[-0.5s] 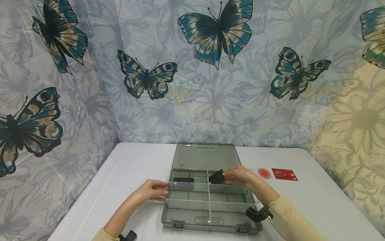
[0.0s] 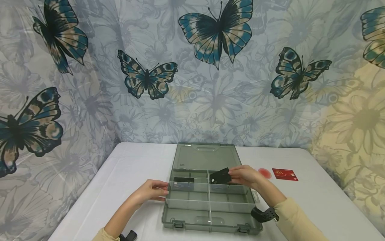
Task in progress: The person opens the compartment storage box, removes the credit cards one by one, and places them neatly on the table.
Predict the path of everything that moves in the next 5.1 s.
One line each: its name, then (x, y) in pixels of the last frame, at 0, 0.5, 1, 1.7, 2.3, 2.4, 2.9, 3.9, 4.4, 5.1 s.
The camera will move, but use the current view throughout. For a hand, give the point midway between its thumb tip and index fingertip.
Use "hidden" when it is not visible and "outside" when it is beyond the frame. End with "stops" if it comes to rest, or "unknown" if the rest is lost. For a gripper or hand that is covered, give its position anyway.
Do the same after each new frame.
black credit card: (221, 177) (226, 174) (232, 171) (245, 169) (257, 170) (259, 171) (263, 177) (266, 184) stops
right hand: (233, 173) (240, 170) (247, 167) (258, 167) (274, 169) (276, 170) (281, 176) (282, 180) (283, 182) (286, 182)

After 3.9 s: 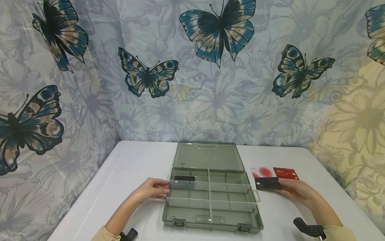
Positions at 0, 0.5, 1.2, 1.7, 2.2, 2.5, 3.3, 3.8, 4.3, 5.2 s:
right hand: (283, 179) (284, 182) (287, 181) (282, 175) (272, 169) (268, 165) (250, 159) (238, 158) (225, 161) (208, 166)

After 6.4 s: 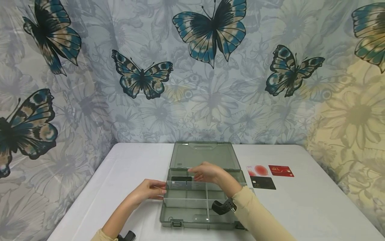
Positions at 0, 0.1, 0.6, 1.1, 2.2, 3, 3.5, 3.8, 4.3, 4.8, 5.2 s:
black credit card: (182, 181) (182, 181) (181, 181) (182, 181) (181, 180) (181, 179) (180, 178) (180, 178) (180, 176) (181, 175) (184, 174)
right hand: (198, 171) (199, 170) (198, 170) (198, 169) (197, 170) (193, 174) (192, 175) (191, 175) (191, 175) (194, 173) (199, 172)

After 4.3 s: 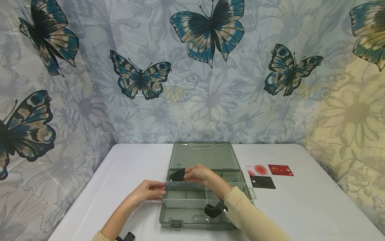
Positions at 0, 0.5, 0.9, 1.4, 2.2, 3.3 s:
black credit card: (179, 177) (180, 175) (184, 174) (191, 170) (212, 167) (249, 170)
right hand: (190, 175) (194, 174) (199, 172) (206, 169) (229, 166) (266, 169)

